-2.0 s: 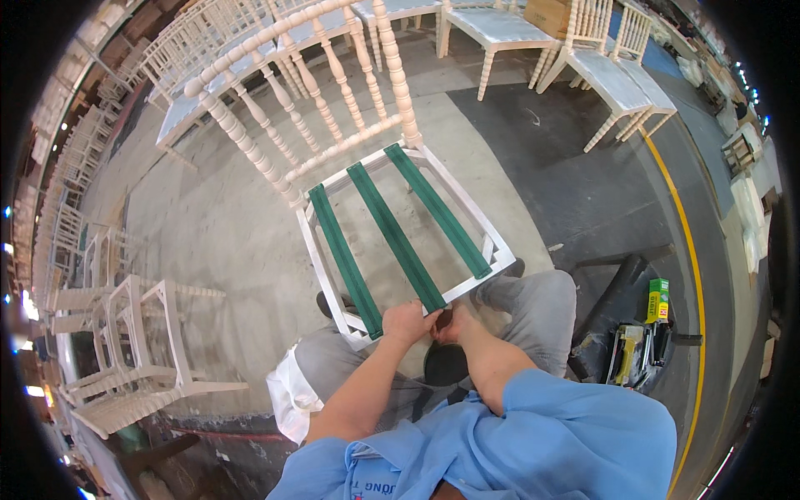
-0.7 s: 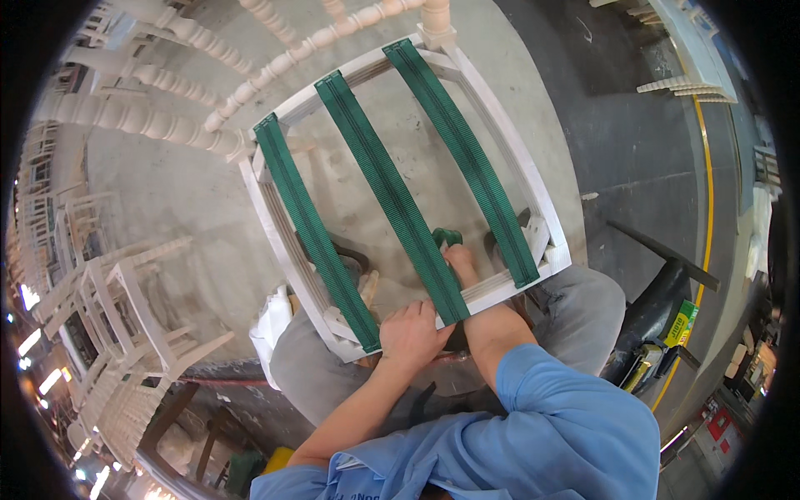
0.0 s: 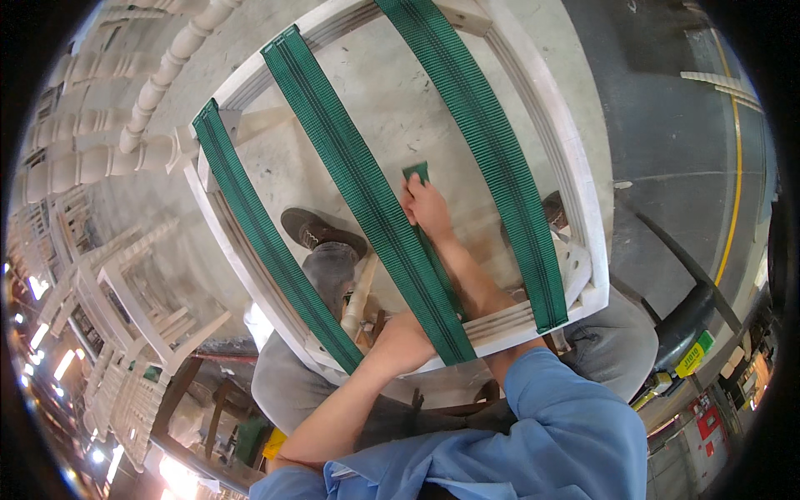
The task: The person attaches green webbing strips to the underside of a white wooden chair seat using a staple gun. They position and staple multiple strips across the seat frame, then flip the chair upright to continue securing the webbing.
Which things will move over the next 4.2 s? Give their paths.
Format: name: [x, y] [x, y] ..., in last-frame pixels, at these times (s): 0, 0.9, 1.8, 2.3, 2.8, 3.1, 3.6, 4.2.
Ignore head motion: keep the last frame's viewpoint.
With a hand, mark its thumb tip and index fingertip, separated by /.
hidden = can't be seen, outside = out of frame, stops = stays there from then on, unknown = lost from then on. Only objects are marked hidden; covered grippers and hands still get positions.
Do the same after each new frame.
green webbing strip with roll: [425, 231] [405, 275] [397, 288] [395, 288] [396, 282] [395, 283] [403, 285] [397, 303]
yellow pneumatic staple gun: [650, 392] [650, 392] [651, 378] [663, 433] [526, 388] [527, 374] [510, 383] [563, 428]
left hand: [456, 323]/[447, 323] [444, 303]/[447, 299] [467, 281]/[473, 280] [468, 287]/[472, 284] [469, 285]/[473, 293] [471, 288]/[475, 294] [479, 291]/[480, 296] [473, 337]/[468, 305]
right hand: [411, 170]/[401, 185] [464, 344]/[481, 352] [640, 386]/[647, 378] [659, 441]/[676, 413] [487, 395]/[505, 368] [486, 379]/[507, 352] [473, 386]/[496, 361] [560, 426]/[561, 409]

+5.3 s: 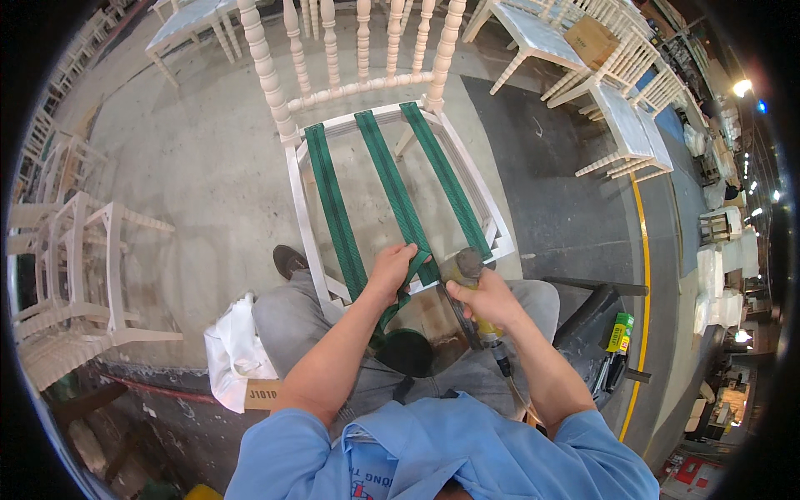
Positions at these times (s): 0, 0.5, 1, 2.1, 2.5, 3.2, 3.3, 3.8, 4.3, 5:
green webbing strip with roll: [408, 275] [406, 275] [413, 289] [405, 295] [403, 295] [412, 295] [414, 282] [402, 293] [429, 295] [420, 265]
yellow pneumatic staple gun: [472, 297] [465, 295] [574, 309] [598, 371] stops
red-handled scissors: hidden hidden hidden [571, 413] [586, 410] [456, 274] [463, 275] [589, 389] [597, 399] hidden
left hand: [414, 244]/[425, 254] [416, 241]/[426, 252] [428, 272]/[429, 273] [419, 283]/[410, 283] [404, 262]/[409, 270] [416, 262]/[420, 269] [414, 252]/[420, 257] [399, 294]/[394, 285] [427, 280]/[420, 283] [428, 346]/[387, 314]
right hand: [448, 284]/[454, 283] [440, 287]/[449, 287] [568, 294]/[564, 288] [562, 419]/[584, 411] [582, 403]/[593, 391] [462, 279]/[449, 265] [469, 282]/[457, 268] [580, 387]/[592, 389] [592, 363]/[600, 356] [486, 211]/[470, 216]

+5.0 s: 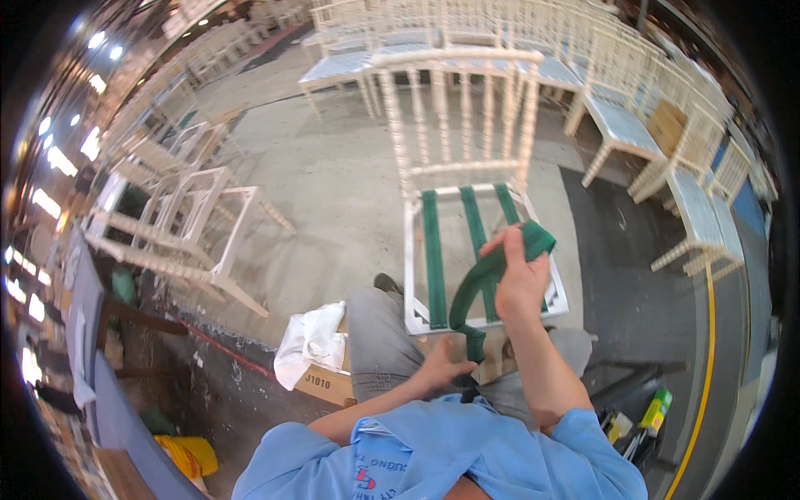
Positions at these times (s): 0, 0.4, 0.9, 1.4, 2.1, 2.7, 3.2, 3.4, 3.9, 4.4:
green webbing strip with roll: [481, 275] [504, 249] [468, 297] [529, 291] [541, 318] [473, 319] [473, 320] [476, 319] [470, 314] [469, 290]
left hand: [474, 364]/[452, 335] [491, 280]/[492, 278] [446, 271]/[455, 253] [498, 362]/[507, 361] [486, 342]/[493, 323] [464, 286]/[475, 292] [471, 298]/[481, 300] [468, 297]/[473, 299] [460, 291]/[461, 294] [461, 271]/[459, 265]
right hand: [518, 230]/[511, 235] [551, 204]/[534, 196] [576, 256]/[557, 256] [566, 200]/[545, 204] [543, 271]/[532, 273] [474, 321]/[469, 318] [483, 302]/[480, 292] [483, 298]/[482, 292] [480, 296]/[479, 286] [475, 265]/[475, 261]

